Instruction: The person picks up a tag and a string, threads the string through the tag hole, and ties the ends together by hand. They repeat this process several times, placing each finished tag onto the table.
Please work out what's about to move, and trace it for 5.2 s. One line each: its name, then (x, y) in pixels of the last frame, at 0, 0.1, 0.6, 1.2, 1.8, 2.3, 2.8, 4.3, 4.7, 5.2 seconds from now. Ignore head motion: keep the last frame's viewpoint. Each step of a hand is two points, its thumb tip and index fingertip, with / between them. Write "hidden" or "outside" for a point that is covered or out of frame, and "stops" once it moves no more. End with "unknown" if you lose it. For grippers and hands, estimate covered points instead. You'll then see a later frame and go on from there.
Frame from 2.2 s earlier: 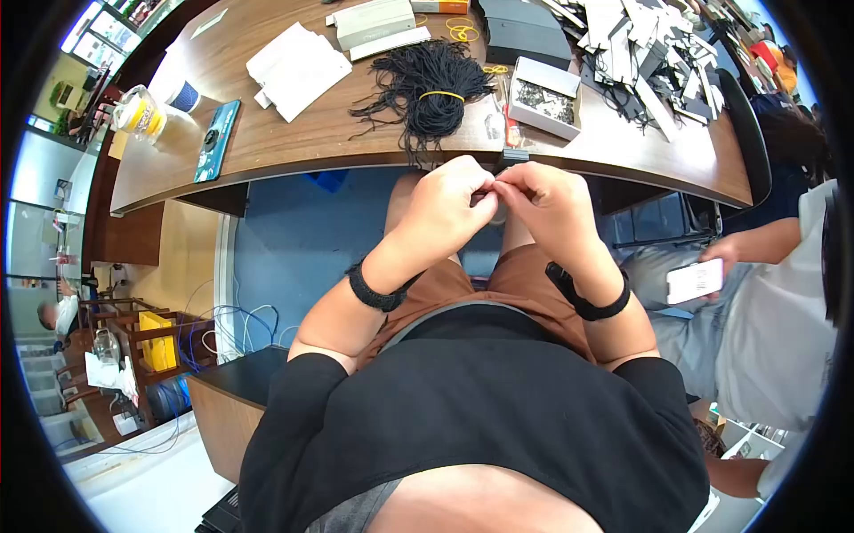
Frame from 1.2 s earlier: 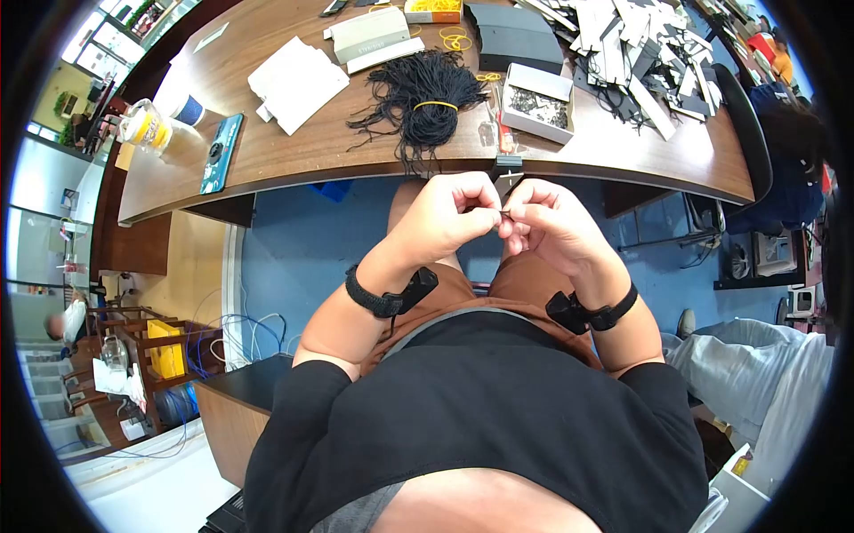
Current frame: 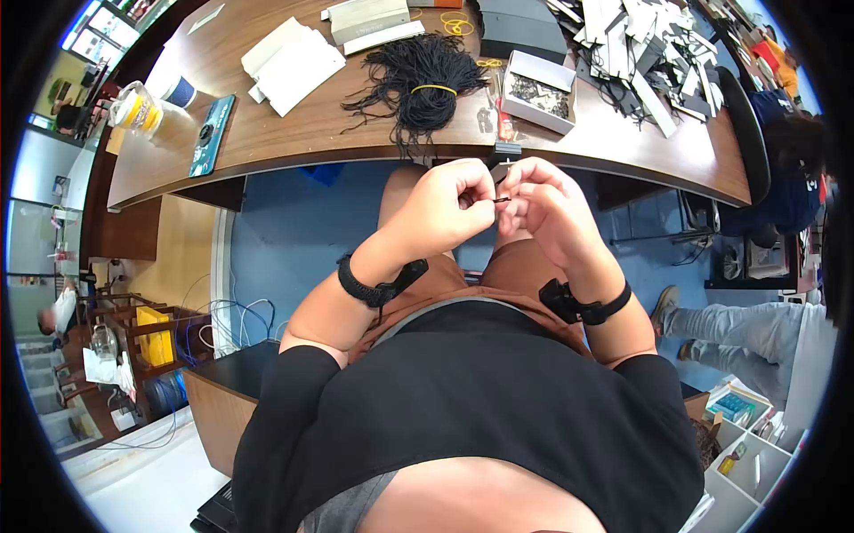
short black string: (500, 200) (497, 198) (494, 196) (507, 207) (509, 225) (502, 211) (503, 201) (490, 216) (488, 218) (491, 223)
left hand: (488, 207)/(483, 206) (484, 207)/(480, 204) (483, 202)/(479, 203) (499, 208)/(499, 209) (493, 224)/(495, 227) (488, 214)/(490, 210) (485, 196)/(485, 208) (481, 216)/(488, 217) (490, 227)/(493, 216) (496, 226)/(495, 218)
right hand: (521, 187)/(515, 186) (515, 190)/(507, 189) (509, 189)/(496, 187) (520, 206)/(515, 200) (522, 233)/(527, 227) (515, 215)/(519, 208) (519, 210)/(524, 204) (504, 235)/(502, 226) (502, 220)/(506, 212) (502, 226)/(506, 221)

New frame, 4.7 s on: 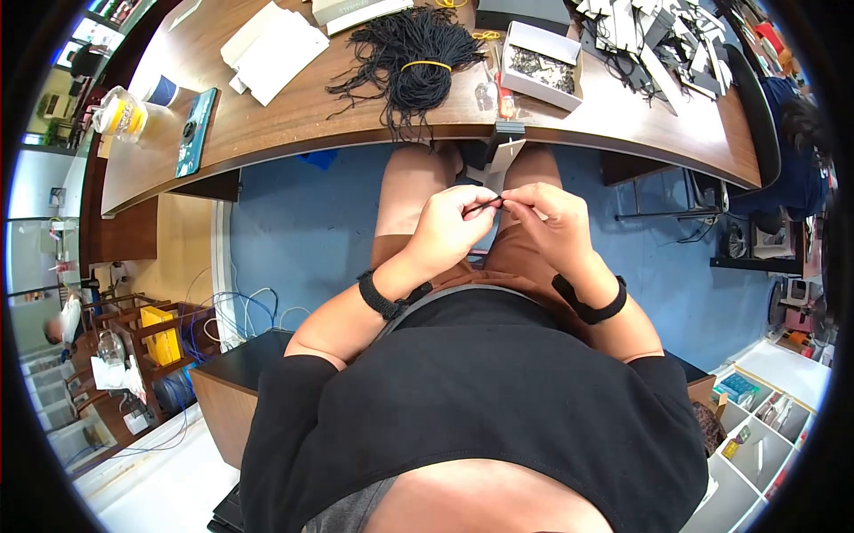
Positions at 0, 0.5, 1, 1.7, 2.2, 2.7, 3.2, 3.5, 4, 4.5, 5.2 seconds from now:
short black string: (491, 204) (495, 210) (502, 200) (505, 192) (508, 180) (507, 182) (522, 185) (533, 188) (521, 186) (460, 178) (455, 84)
left hand: (493, 214)/(497, 201) (500, 213)/(498, 204) (501, 206)/(502, 197) (497, 195)/(499, 194) (503, 185)/(506, 177) (510, 191)/(512, 181) (514, 195)/(518, 186) (514, 192)/(518, 185) (510, 194)/(515, 187) (443, 181)/(445, 175) (440, 86)/(446, 79)
right hand: (507, 207)/(511, 198) (507, 213)/(510, 207) (516, 197)/(515, 213) (510, 196)/(515, 192) (515, 191)/(513, 173) (521, 189)/(523, 177) (527, 190)/(532, 186) (550, 188)/(548, 189) (529, 193)/(523, 182) (490, 263)/(489, 253) (497, 295)/(483, 296)

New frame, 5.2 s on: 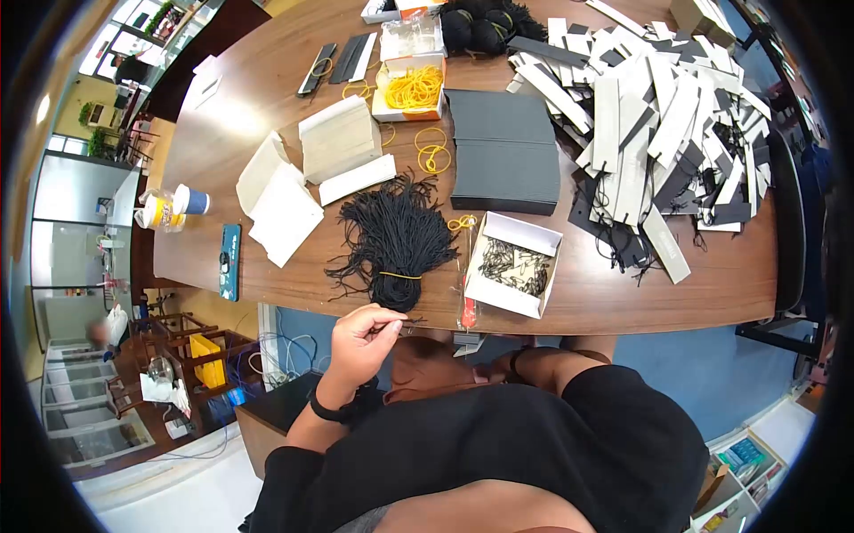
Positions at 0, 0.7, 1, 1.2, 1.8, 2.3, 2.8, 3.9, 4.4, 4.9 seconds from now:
short black string: (411, 320) (405, 343) (441, 393) (455, 415) (477, 384) (481, 374) (468, 385) (473, 386) (466, 398) (464, 411)
left hand: (398, 323)/(403, 317) (390, 347)/(394, 341) (427, 397)/(429, 387) (439, 420)/(445, 410) (467, 390)/(471, 382) (481, 382)/(483, 379) (466, 387)/(469, 383) (467, 383)/(469, 385) (463, 404)/(468, 398) (453, 413)/(462, 402)
right hand: (490, 394)/(482, 389) (490, 375)/(483, 357) (481, 412)/(475, 396) (472, 436)/(472, 414) (489, 388)/(486, 377) (486, 376)/(483, 369) (472, 389)/(470, 387) (479, 385)/(475, 386) (472, 397)/(470, 393) (480, 414)/(475, 413)

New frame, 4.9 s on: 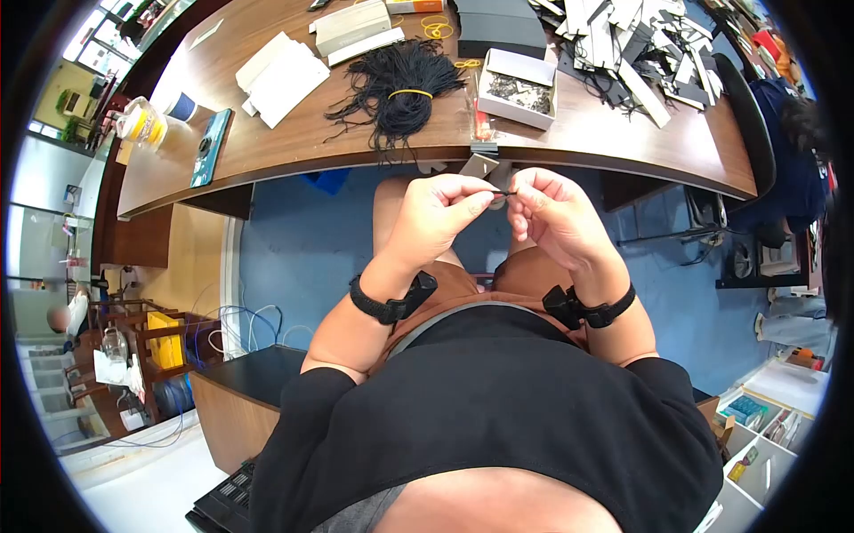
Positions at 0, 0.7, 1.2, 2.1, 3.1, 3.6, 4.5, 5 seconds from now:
short black string: (503, 193) (500, 192) (489, 196) (487, 205) (489, 174) (490, 188) (484, 183) (480, 196)
left hand: (490, 199)/(497, 189) (493, 196)/(496, 192) (476, 192)/(478, 195) (479, 200)/(482, 197) (471, 176)/(469, 174) (485, 190)/(488, 184) (478, 199)/(482, 197) (480, 209)/(484, 210)
right hand: (525, 185)/(517, 193) (506, 195)/(507, 190) (491, 208)/(483, 189) (497, 208)/(498, 212) (508, 175)/(509, 177) (489, 191)/(491, 192) (493, 180)/(495, 170) (490, 180)/(492, 167)

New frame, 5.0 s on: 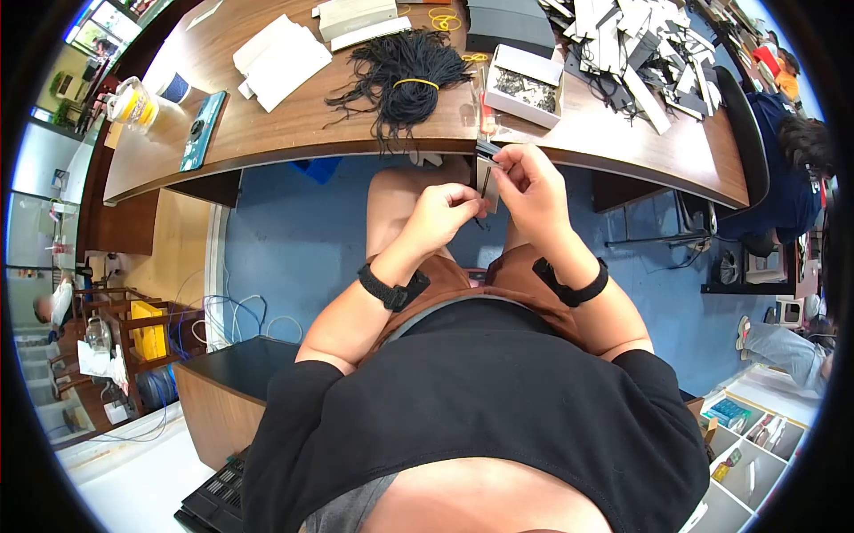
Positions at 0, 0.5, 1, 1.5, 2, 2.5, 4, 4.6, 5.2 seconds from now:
beige and black paper tag: (486, 179) (486, 179) (486, 179) (473, 197) (479, 204) (490, 211) hidden hidden hidden
left hand: (482, 204)/(485, 204) (479, 207)/(482, 208) (480, 208)/(483, 210) (479, 211)/(482, 215) (472, 212)/(473, 217) (462, 202)/(461, 209) (439, 152)/(432, 112) (563, 268)/(572, 246) (526, 257)/(536, 216)
right hand: (495, 175)/(499, 162) (503, 178)/(502, 175) (505, 183)/(502, 180) (495, 214)/(497, 213) (502, 171)/(499, 172) (501, 201)/(483, 168) (662, 63)/(650, 57) (535, 93)/(529, 76) (566, 106)/(554, 97)

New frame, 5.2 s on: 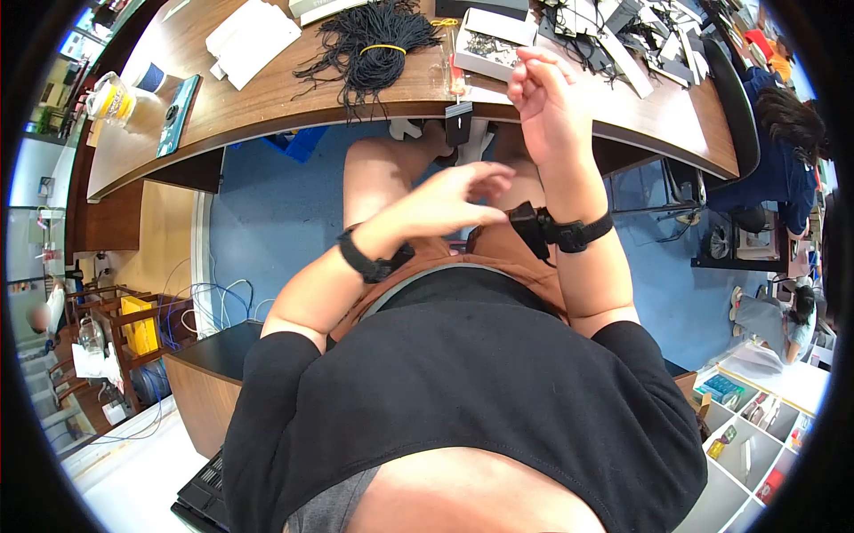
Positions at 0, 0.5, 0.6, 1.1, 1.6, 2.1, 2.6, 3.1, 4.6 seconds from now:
white paper wrappers: (252, 41) (252, 41) (252, 41) (252, 41) (252, 41) (261, 38) (267, 45) (285, 54) (263, 50)
bundle of black strings: (374, 45) (374, 45) (374, 45) (374, 45) (374, 45) (374, 45) (374, 45) (374, 45) (395, 41)
left hand: (501, 218)/(510, 176) (397, 124)/(402, 110) (404, 123)/(410, 113) (256, 58)/(234, 46) (228, 30)/(220, 13) (264, 7)/(237, 3) (269, 16)/(235, 16) (280, 24)/(240, 30) (294, 77)/(281, 70)
right hand: (534, 60)/(522, 51) (508, 100)/(497, 96) (508, 101)/(497, 96) (501, 101)/(491, 96) (503, 99)/(492, 98) (505, 91)/(494, 90) (504, 90)/(493, 90) (504, 93)/(493, 93) (408, 90)/(392, 68)

